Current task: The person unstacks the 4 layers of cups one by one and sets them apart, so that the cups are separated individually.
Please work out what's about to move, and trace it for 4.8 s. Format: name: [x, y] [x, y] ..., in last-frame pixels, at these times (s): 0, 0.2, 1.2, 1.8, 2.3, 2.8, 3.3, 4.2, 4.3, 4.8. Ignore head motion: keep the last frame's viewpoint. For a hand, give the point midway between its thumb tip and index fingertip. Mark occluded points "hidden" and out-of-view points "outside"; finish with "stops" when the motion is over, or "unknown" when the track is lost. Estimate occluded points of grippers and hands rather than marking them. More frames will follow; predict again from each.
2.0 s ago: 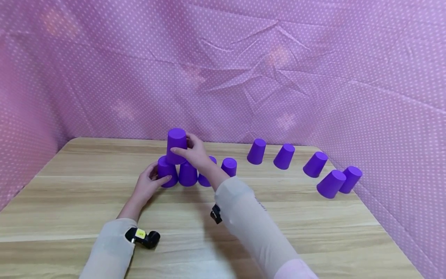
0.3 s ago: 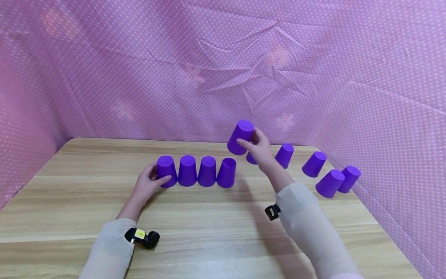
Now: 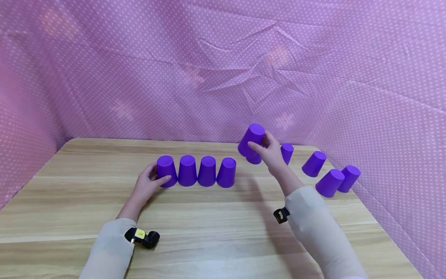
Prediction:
purple plastic cup: [252, 140] [261, 145] [287, 162] [296, 168] [299, 171] stops
right hand: [250, 137] [259, 142] [286, 159] [296, 164] [298, 166] [298, 167] [298, 169] [302, 164] [303, 162] [305, 155]

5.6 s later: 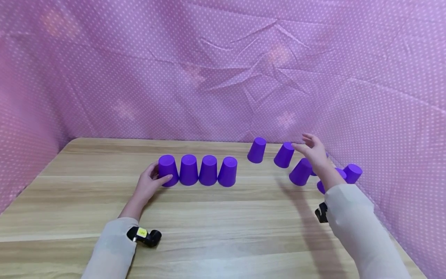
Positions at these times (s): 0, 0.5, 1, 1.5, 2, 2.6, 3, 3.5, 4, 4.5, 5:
purple plastic cup: [227, 171] [227, 171] [227, 171] [227, 171] [227, 171] [228, 172] [228, 172] [230, 169] [236, 162] [249, 161] [265, 162]
right hand: [295, 139] [271, 135] [248, 142] [231, 156] [227, 162] [224, 165] [225, 165] [227, 162] [235, 156] [249, 154] [264, 156]

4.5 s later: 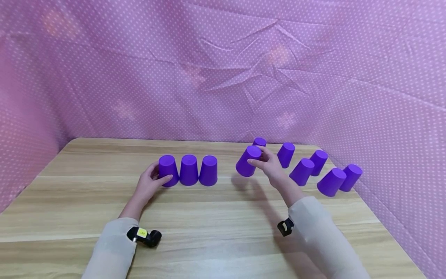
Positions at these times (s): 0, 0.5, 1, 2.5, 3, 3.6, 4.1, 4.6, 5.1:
purple plastic cup: [249, 161] [265, 163] [281, 169] [329, 189] [345, 197] [359, 205] [364, 208] stops
right hand: [248, 154] [264, 156] [280, 162] [329, 183] [344, 190] [358, 195] stops

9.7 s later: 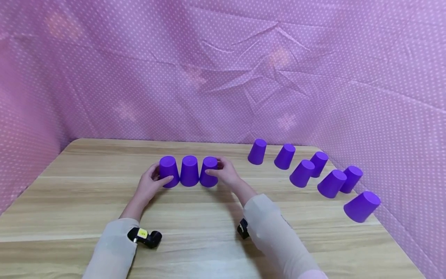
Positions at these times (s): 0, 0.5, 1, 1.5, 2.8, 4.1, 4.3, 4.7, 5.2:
purple plastic cup: [209, 171] [212, 171] [218, 169] [234, 170] [273, 183] [316, 192] [319, 192] [324, 195] [325, 197]
right hand: [206, 165] [208, 164] [216, 162] [232, 164] [272, 176] [317, 184] [320, 185] [323, 187] [324, 188]

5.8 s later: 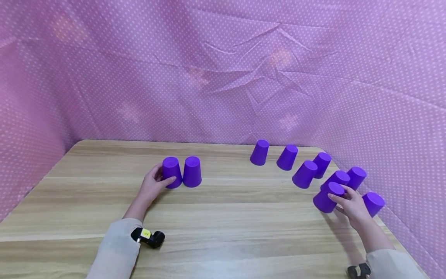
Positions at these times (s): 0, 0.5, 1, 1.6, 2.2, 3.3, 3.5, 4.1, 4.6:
right hand: [328, 189] [328, 187] [332, 177] [322, 160] [290, 159] [230, 161] [222, 162] [204, 167] [191, 166]

